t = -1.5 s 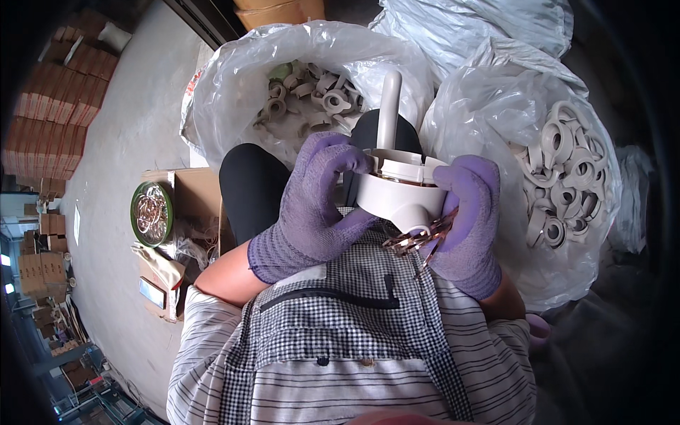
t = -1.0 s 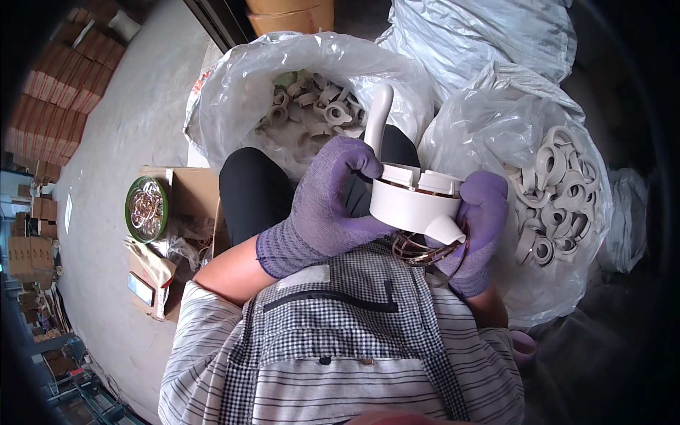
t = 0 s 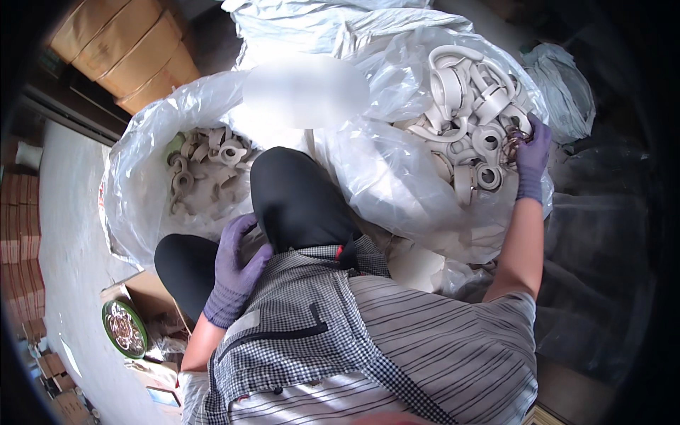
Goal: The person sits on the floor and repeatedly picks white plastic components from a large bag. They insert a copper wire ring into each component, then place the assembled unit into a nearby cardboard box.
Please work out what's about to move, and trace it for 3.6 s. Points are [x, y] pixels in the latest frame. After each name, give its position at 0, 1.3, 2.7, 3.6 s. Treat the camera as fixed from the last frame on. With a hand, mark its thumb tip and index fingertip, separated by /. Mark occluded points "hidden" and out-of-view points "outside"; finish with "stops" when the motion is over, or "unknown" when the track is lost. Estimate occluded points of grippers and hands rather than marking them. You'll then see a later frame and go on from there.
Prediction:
white plastic jug top with handle: hidden [215, 151] [253, 169] [253, 169]
bunch of copper rings: [513, 147] [329, 160] [295, 171] [356, 162]
left hand: [269, 251]/[253, 218] [226, 174]/[221, 164] [264, 187]/[263, 165] [223, 174]/[239, 175]
right hand: [517, 131]/[529, 115] [321, 136]/[296, 155] [282, 143]/[285, 140] [327, 130]/[306, 127]

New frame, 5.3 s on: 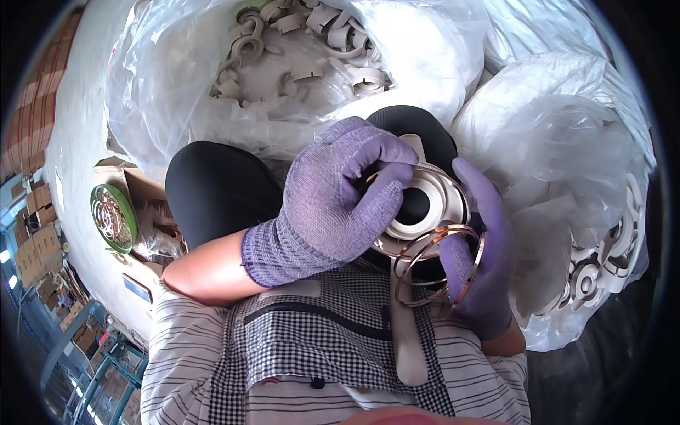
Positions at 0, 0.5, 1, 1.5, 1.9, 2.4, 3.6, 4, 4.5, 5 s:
white plastic jug top with handle: [418, 206] [412, 210] [403, 211] [406, 212] [407, 207] [417, 208] [422, 211] [420, 212] [420, 206] [421, 203]
bunch of copper rings: [439, 265] [443, 269] [433, 268] [452, 262] [447, 263] [452, 270] [472, 268] [462, 264] [465, 258] [464, 253]
copper ring: [419, 208] [416, 213] [407, 216] [410, 221] [410, 214] [420, 219] [429, 219] [423, 217] [421, 208] [420, 202]
left hand: [399, 175]/[403, 161] [384, 176]/[392, 171] [376, 192]/[381, 175] [370, 270]/[404, 167] [376, 249]/[401, 151] [375, 219]/[410, 173] [385, 207]/[406, 169] [396, 285]/[414, 164] [402, 244]/[412, 153] [411, 242]/[423, 147]
right hand: [446, 227]/[465, 164] [444, 222]/[454, 168] [432, 239]/[446, 161] [429, 263]/[440, 168] [424, 265]/[448, 166] [416, 248]/[449, 172] [442, 240]/[455, 171] [434, 267]/[449, 172] [426, 255]/[443, 164] [423, 253]/[451, 152]

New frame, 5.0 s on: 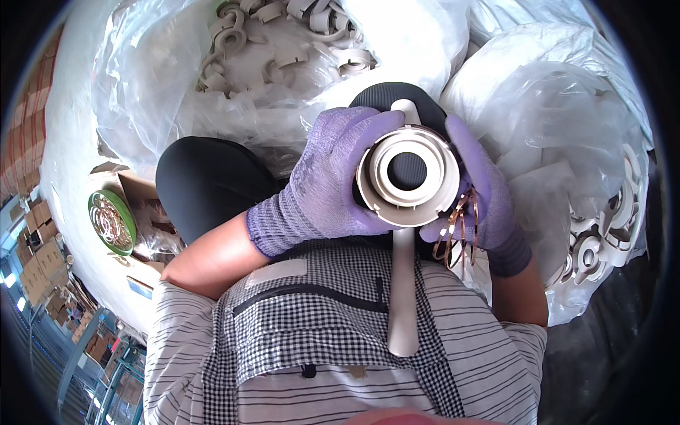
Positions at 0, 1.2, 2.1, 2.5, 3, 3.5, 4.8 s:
white plastic jug top with handle: [408, 175] [406, 316] [476, 294] [500, 354] [631, 218] [635, 220] hidden
bunch of copper rings: [458, 225] [426, 356] [468, 344] [461, 370] [603, 270] [617, 250] [497, 195]
copper ring: [408, 175] [427, 336] [476, 312] [499, 376] [641, 214] hidden hidden
left hand: [402, 216]/[405, 118] [397, 393]/[435, 271] [409, 380]/[442, 252] [428, 396]/[435, 416] [376, 282]/[377, 216] [374, 261]/[386, 216] [286, 42]/[286, 32]
right hand: [416, 227]/[437, 123] [422, 309]/[460, 346] [465, 312]/[541, 277] [413, 318]/[446, 279] [622, 241]/[631, 235] [637, 244]/[632, 245] [502, 133]/[457, 131]

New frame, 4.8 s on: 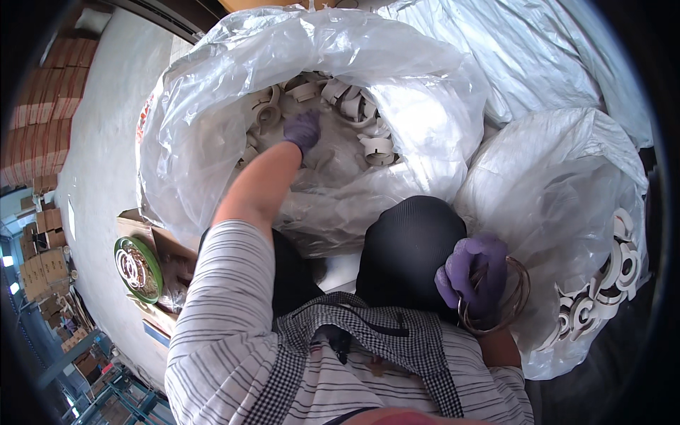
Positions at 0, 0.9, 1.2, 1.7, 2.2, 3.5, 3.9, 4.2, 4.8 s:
white plastic jug top with handle: hidden [439, 281] [453, 313] [440, 325] stops
bunch of copper rings: [494, 295] [477, 292] [468, 291] [442, 275] [444, 317] [509, 352] [495, 373] [492, 365] [484, 368]
copper ring: hidden hidden hidden hidden [442, 283] [457, 315] [456, 307] [460, 307] [476, 310]
left hand: [319, 124]/[318, 113] [413, 268]/[424, 221] [435, 318]/[449, 258] [394, 298]/[417, 262] [409, 313]/[423, 287] [406, 306]/[435, 304] [401, 297]/[429, 298] [400, 298]/[432, 293] [395, 323]/[443, 279]
right hand: [503, 244]/[468, 248] [482, 236]/[481, 214] [483, 237]/[485, 215] [459, 223]/[464, 201] [452, 254]/[460, 226] [519, 288]/[522, 262] [506, 321]/[523, 272] [494, 315]/[522, 261] [497, 316]/[549, 273]

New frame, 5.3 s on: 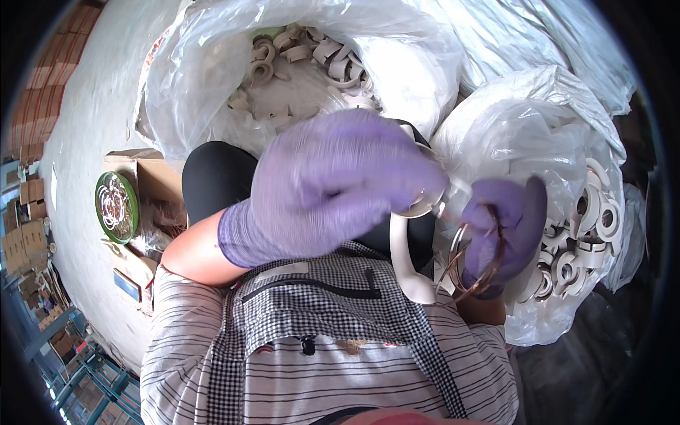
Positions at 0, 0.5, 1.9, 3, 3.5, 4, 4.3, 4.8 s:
white plastic jug top with handle: [416, 200] [416, 200] [407, 161] [400, 170] [389, 175] [397, 180] [417, 234] [396, 221]
bunch of copper rings: [473, 255] [482, 275] [438, 244] [424, 232] [414, 227] [421, 240] [460, 279] [503, 244]
copper ring: [452, 191] [423, 197] [414, 185] [401, 182] [387, 175] [391, 172] hidden hidden
left hand: [400, 207]/[417, 182] [393, 210]/[408, 181] [395, 166]/[402, 140] [385, 227]/[388, 140] [386, 224]/[381, 128] [390, 215]/[386, 129] [389, 219]/[394, 160] [395, 208]/[378, 167]
right hand: [489, 201]/[525, 156] [459, 194]/[448, 161] [431, 203]/[457, 161] [404, 222]/[425, 151] [389, 215]/[413, 143] [403, 208]/[412, 168] [473, 219]/[470, 194] [526, 195]/[525, 166]

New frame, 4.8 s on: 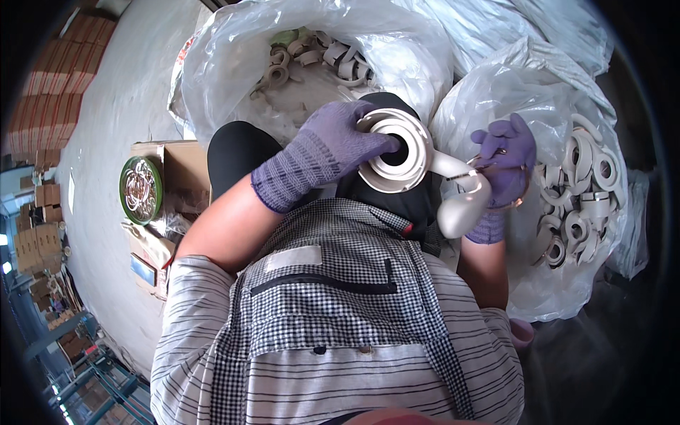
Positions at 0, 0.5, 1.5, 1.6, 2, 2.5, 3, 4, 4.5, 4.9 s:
white plastic jug top with handle: [394, 150] [363, 136] [452, 198] [450, 202] [467, 198] [457, 200] [406, 194] [615, 195] hidden hidden
bunch of copper rings: [499, 183] [541, 275] [473, 269] [471, 269] [482, 260] [472, 255] [434, 271] [608, 230] [587, 262] [526, 222]
copper ring: hidden hidden [465, 190] [464, 196] [465, 202] [458, 194] [409, 188] hidden hidden hidden
left hand: [395, 150]/[380, 126] [356, 133]/[343, 102] [414, 258]/[426, 198] [414, 254]/[423, 193] [413, 275]/[383, 205] [397, 228]/[383, 187] [378, 223]/[382, 177] [344, 204]/[342, 163] [363, 205]/[363, 165] [314, 117]/[307, 101]
right hand: [508, 131]/[505, 111] [571, 209]/[551, 205] [451, 199]/[486, 165] [450, 200]/[484, 165] [430, 189]/[455, 159] [430, 193]/[451, 173] [417, 209]/[456, 177] [615, 220]/[635, 212] [602, 244]/[610, 241] [521, 180]/[509, 162]

